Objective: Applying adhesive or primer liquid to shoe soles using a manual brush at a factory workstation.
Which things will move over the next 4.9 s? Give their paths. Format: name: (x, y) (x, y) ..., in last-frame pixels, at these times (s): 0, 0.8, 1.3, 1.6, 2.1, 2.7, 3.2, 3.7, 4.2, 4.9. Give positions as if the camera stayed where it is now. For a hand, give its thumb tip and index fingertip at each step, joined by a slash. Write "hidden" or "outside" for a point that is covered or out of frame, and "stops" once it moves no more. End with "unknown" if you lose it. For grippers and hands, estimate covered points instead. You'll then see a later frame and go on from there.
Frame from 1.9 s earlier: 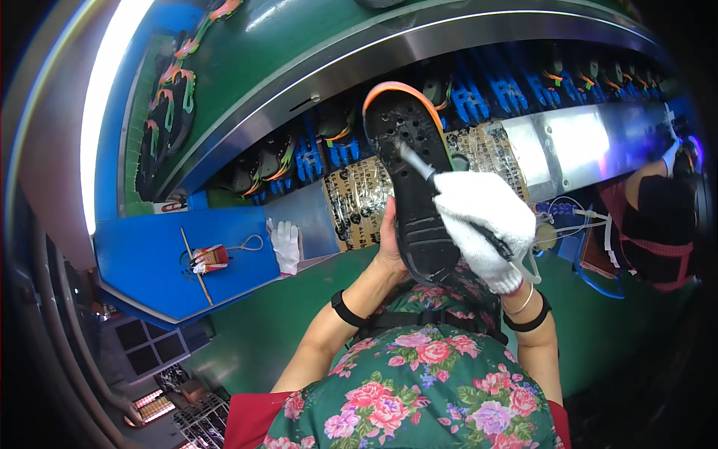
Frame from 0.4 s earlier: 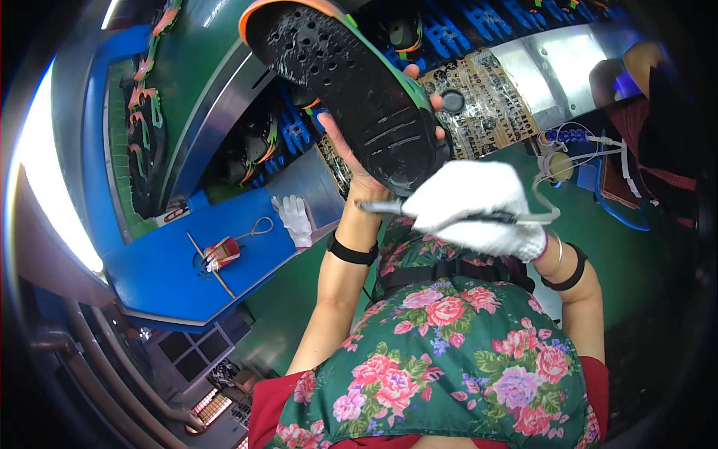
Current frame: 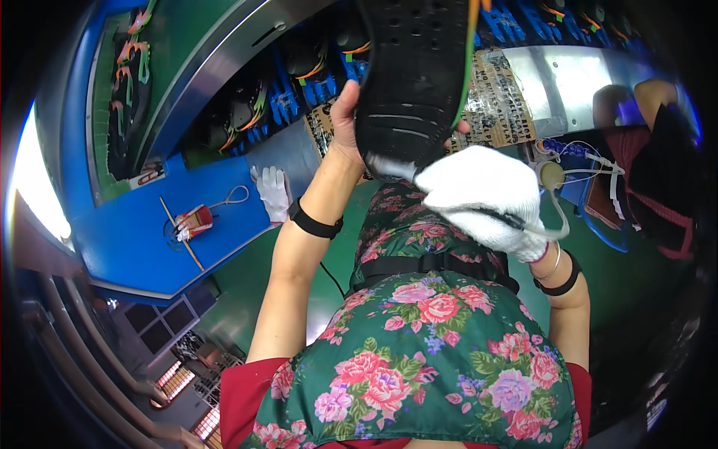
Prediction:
black shoe sole with orange and green trim: (413, 73) (417, 99) (204, 48) (171, 19) stops
black shoe sole with orange and green trim: hidden hidden hidden hidden hidden (313, 176) (400, 180) (403, 145) (395, 113) (384, 104)
glue brush with feed tube: (426, 183) (459, 83) (453, 111) (447, 139) (461, 153) (498, 135) (426, 131) (421, 89) (399, 137) (400, 161)
left hand: (339, 73)/(442, 66) (375, 103)/(435, 103) (142, 126)/(226, 18) (171, 64)/(220, 19) outside (256, 106)/(276, 102) (355, 158)/(439, 156) (356, 138)/(431, 110) (346, 131)/(418, 108) (334, 128)/(399, 109)
right hand: (441, 213)/(433, 201) (467, 105)/(458, 92) (462, 124)/(459, 100) (445, 149)/(441, 130) (458, 156)/(457, 141) (516, 146)/(518, 125) (436, 145)/(428, 119) (427, 149)/(400, 124) (408, 170)/(391, 156) (418, 185)/(396, 166)

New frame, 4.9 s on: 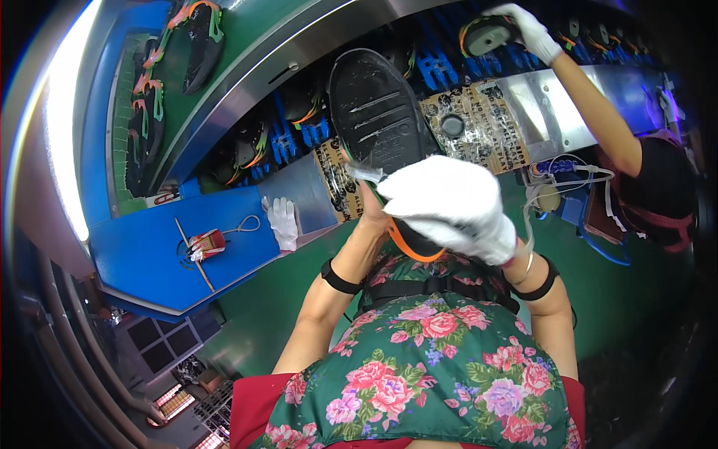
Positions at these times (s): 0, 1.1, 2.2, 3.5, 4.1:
black shoe sole with orange and green trim: (385, 140) (351, 116) (344, 92) (436, 79) (517, 89)
glue brush with feed tube: (398, 189) (420, 197) (427, 202) (442, 197) (442, 208)
left hand: (343, 162)/(401, 144) (293, 144)/(389, 120) (309, 129)/(379, 106) (328, 93)/(419, 92) (332, 75)/(434, 92)
right hand: (414, 209)/(394, 193) (424, 222)/(414, 211) (435, 225)/(425, 212) (443, 220)/(443, 214) (444, 238)/(437, 233)

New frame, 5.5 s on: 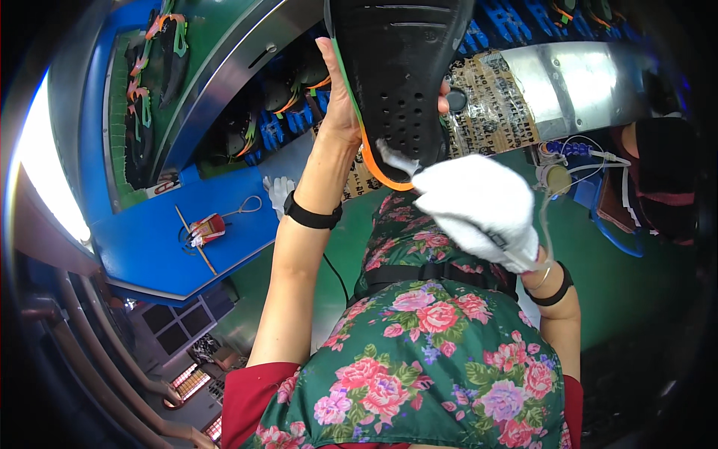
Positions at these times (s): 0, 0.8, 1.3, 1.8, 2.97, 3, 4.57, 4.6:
black shoe sole with orange and green trim: (399, 70) (448, 98) (422, 108) (406, 125) (427, 109) (421, 108) (365, 67) (367, 69)
glue brush with feed tube: (429, 184) (423, 195) (437, 210) (447, 156) (420, 122) (414, 129) (419, 197) (416, 203)
left hand: (291, 56)/(419, 36) (367, 53)/(447, 77) (368, 62)/(442, 98) (394, 130)/(422, 125) (381, 134)/(449, 122) (381, 133)/(450, 121) (313, 89)/(416, 46) (311, 90)/(412, 45)
right hand: (435, 210)/(427, 202) (435, 225)/(419, 221) (451, 225)/(442, 213) (441, 178)/(427, 164) (434, 178)/(403, 147) (430, 181)/(397, 156) (426, 223)/(413, 215) (421, 233)/(407, 226)

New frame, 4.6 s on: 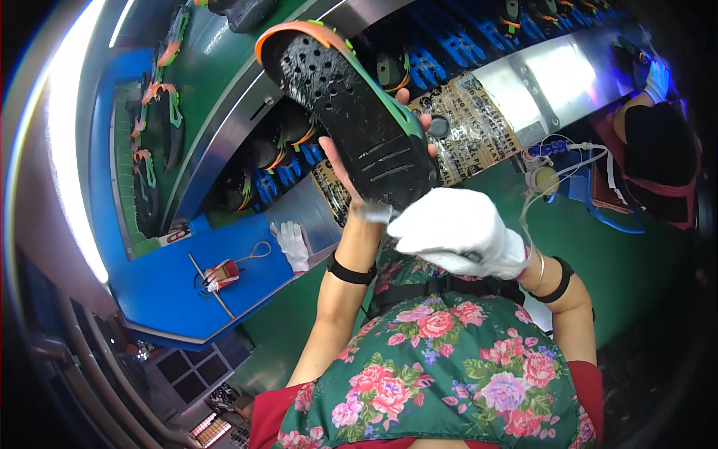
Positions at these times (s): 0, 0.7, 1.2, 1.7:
black shoe sole with orange and green trim: (351, 114) (403, 117) (409, 117) (387, 141)
glue brush with feed tube: (408, 224) (414, 234) (435, 177) (423, 225)
left hand: (307, 139)/(387, 86) (339, 116)/(415, 103) (365, 118)/(414, 111) (350, 148)/(403, 131)
right hand: (417, 250)/(403, 245) (419, 259)/(407, 257) (444, 191)/(436, 184) (429, 238)/(424, 232)

